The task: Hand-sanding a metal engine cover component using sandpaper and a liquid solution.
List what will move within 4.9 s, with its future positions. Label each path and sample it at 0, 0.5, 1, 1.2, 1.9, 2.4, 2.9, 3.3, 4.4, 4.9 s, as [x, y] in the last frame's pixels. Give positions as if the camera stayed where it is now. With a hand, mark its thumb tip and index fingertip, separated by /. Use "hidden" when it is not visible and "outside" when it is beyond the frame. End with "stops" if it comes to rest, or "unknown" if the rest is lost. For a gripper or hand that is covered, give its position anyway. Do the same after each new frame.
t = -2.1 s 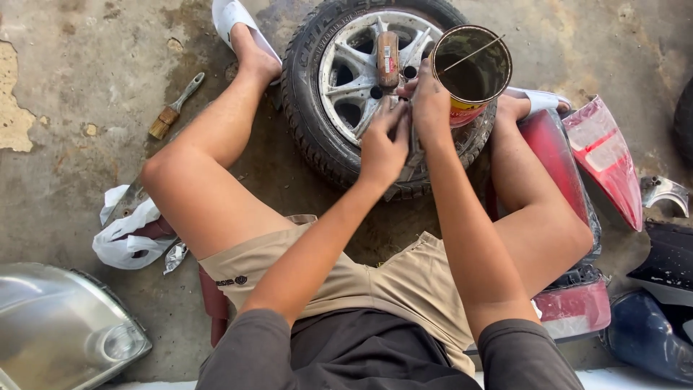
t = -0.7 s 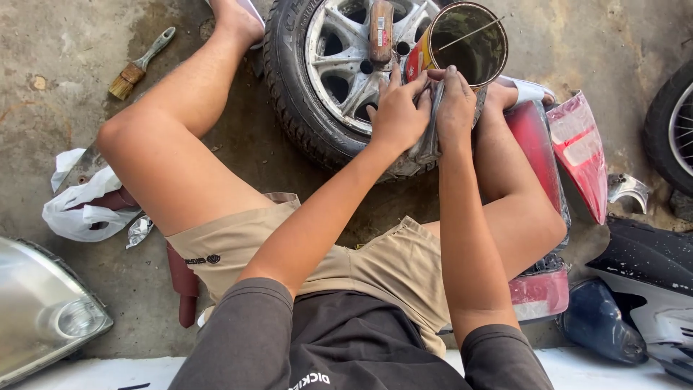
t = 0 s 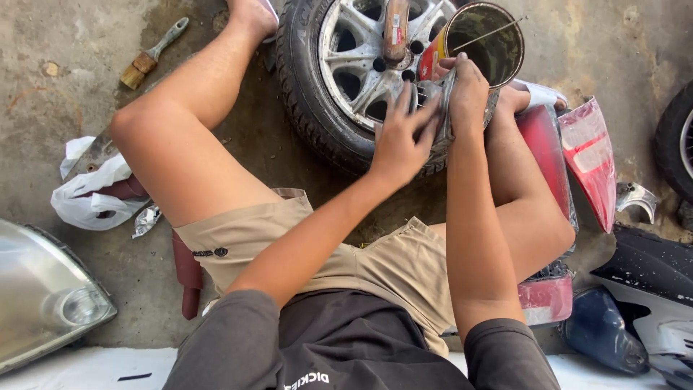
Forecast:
gray metal engine cover: [437, 113] [437, 105] [433, 109] [433, 99] [429, 93] [422, 106] [429, 108] [436, 112] [429, 119] [406, 129]
small dark piece of sandpaper: hidden [428, 123] [424, 94] [430, 106] [421, 101] [416, 90] [418, 106] [408, 114] [421, 113] hidden
left hand: [436, 126]/[441, 98] [430, 127]/[434, 97] [428, 101]/[433, 73] [427, 118]/[431, 89] [423, 114]/[424, 86] [417, 101]/[422, 73] [420, 119]/[423, 91] [409, 128]/[412, 99] [422, 119]/[427, 94] [401, 94]/[406, 69]
right hand: [466, 57]/[443, 64] [467, 49]/[442, 55] [462, 48]/[440, 55] [464, 38]/[441, 46] [466, 36]/[446, 44] [454, 44]/[433, 56] [463, 47]/[444, 55] [473, 53]/[454, 61] [447, 58]/[433, 66] [429, 64]/[417, 71]

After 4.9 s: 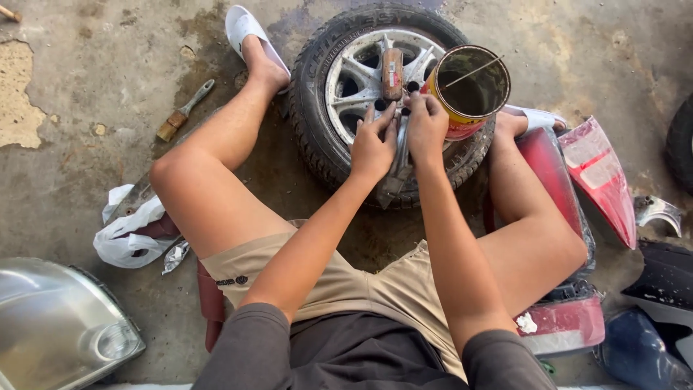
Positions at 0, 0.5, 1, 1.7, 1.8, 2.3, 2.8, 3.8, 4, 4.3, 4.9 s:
gray metal engine cover: [400, 152] [428, 142] [433, 155] [441, 154] [441, 154] [420, 145] [414, 153] [413, 140] [405, 152] [416, 155] [392, 159]
left hand: [393, 122]/[395, 101] [421, 141]/[424, 119] [435, 159]/[442, 136] [442, 160]/[451, 140] [441, 146]/[447, 124] [415, 130]/[421, 108] [414, 121]/[419, 100] [414, 150]/[416, 127] [412, 125]/[412, 99] [420, 137]/[421, 111] [401, 117]/[385, 82]
right hand: [413, 94]/[403, 101] [455, 88]/[446, 98] [455, 105]/[439, 122] [462, 108]/[449, 120] [459, 106]/[452, 112] [447, 96]/[448, 106] [429, 87]/[427, 99] [438, 80]/[425, 95] [425, 87]/[413, 103] [459, 76]/[426, 101] [408, 87]/[407, 96]

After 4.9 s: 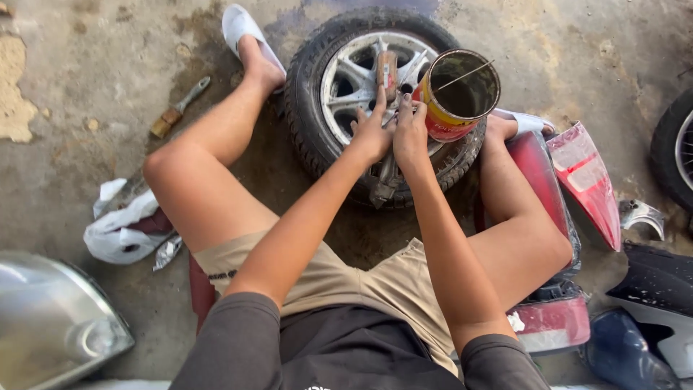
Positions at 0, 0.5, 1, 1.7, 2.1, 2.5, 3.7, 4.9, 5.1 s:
gray metal engine cover: [388, 160] [387, 164] [415, 149] [424, 149] [422, 155] [400, 173] [395, 162] [388, 190] [402, 199]
left hand: [397, 119]/[383, 86] [396, 120]/[381, 95] [406, 164]/[401, 129] [416, 173]/[407, 136] [415, 137]/[407, 107] [412, 129]/[396, 101] [388, 141]/[379, 109] [387, 146]/[382, 119] [402, 168]/[407, 135]
right hand: [405, 90]/[403, 100] [407, 106]/[397, 104] [440, 99]/[426, 105] [455, 94]/[439, 95] [433, 103]/[421, 96] [422, 125]/[420, 106] [413, 103]/[400, 109] [402, 184]/[408, 156] [425, 179]/[429, 153]

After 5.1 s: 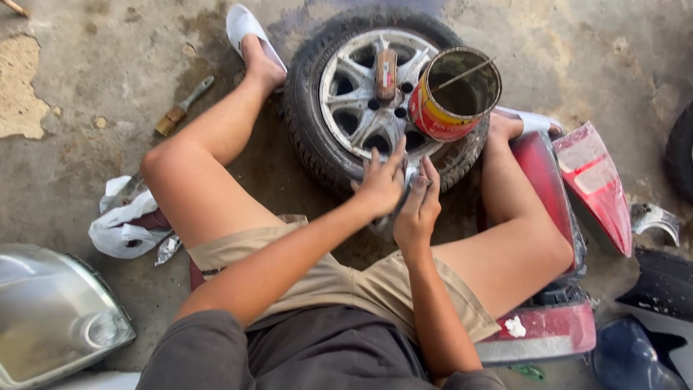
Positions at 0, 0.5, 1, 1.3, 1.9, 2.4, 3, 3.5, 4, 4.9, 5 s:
gray metal engine cover: [398, 198] [399, 195] [378, 202] [388, 204] [382, 190] [394, 187] [408, 186] [412, 180] [412, 178] [418, 182] [419, 179]
small dark piece of sandpaper: hidden hidden hidden hidden hidden hidden [402, 203] [395, 197] [410, 209] [407, 233] [419, 225]
left hand: [401, 168]/[407, 135] [401, 172]/[415, 139] [390, 158]/[401, 135] [400, 159]/[410, 133] [389, 150]/[399, 123] [401, 157]/[414, 126] [407, 205]/[395, 164] [397, 198]/[398, 167] [412, 215]/[419, 169] [403, 237]/[428, 204] [417, 231]/[436, 189]
right hand: [422, 179]/[427, 153] [427, 174]/[426, 154] [397, 178]/[393, 166] [412, 175]/[420, 148] [402, 158]/[404, 135] [420, 155]/[420, 134] [448, 158]/[435, 138] [461, 164]/[443, 147] [468, 162]/[446, 147] [482, 165]/[461, 157] [481, 161]/[459, 154]

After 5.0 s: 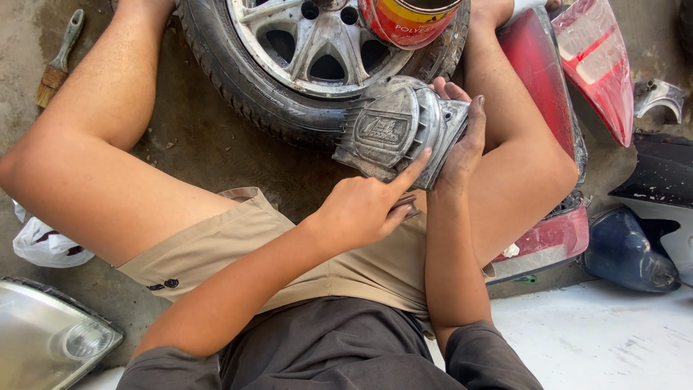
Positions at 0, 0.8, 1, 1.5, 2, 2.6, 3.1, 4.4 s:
gray metal engine cover: [401, 130] [403, 125] [403, 124] [385, 107] [330, 114] [348, 119] [363, 108] [358, 117]
small dark piece of sandpaper: [406, 203] [405, 197] [408, 160] hidden hidden hidden hidden hidden
left hand: [404, 209]/[424, 151] [401, 204]/[421, 151] [412, 170]/[413, 154] [382, 77]/[384, 45] [315, 67]/[302, 28] [345, 61]/[330, 20] [354, 77]/[342, 37] [352, 72]/[340, 24]
right hand: [485, 99]/[453, 84] [492, 91]/[459, 82] [488, 95]/[455, 84] [429, 42]/[400, 48] [328, 42]/[324, 46] [358, 48]/[345, 45] [376, 32]/[368, 10] [366, 37]/[358, 20]

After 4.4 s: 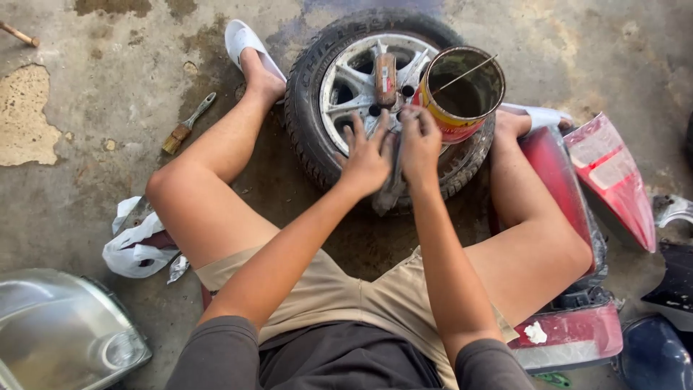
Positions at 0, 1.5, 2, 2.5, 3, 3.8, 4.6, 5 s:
gray metal engine cover: [393, 168] [398, 166] [404, 163] [384, 175] [389, 171] [421, 156] [396, 167] [407, 147]
left hand: [392, 138]/[387, 111] [399, 130]/[398, 107] [397, 138]/[395, 112] [387, 129]/[383, 107] [388, 130]/[384, 109] [412, 149]/[412, 116] [396, 132]/[396, 102] [395, 144]/[396, 110]
right hand: [404, 116]/[399, 108] [414, 113]/[407, 110] [415, 108]/[408, 107] [390, 129]/[384, 128] [401, 126]/[396, 127] [437, 108]/[431, 107] [405, 118]/[399, 117] [418, 98]/[414, 99]

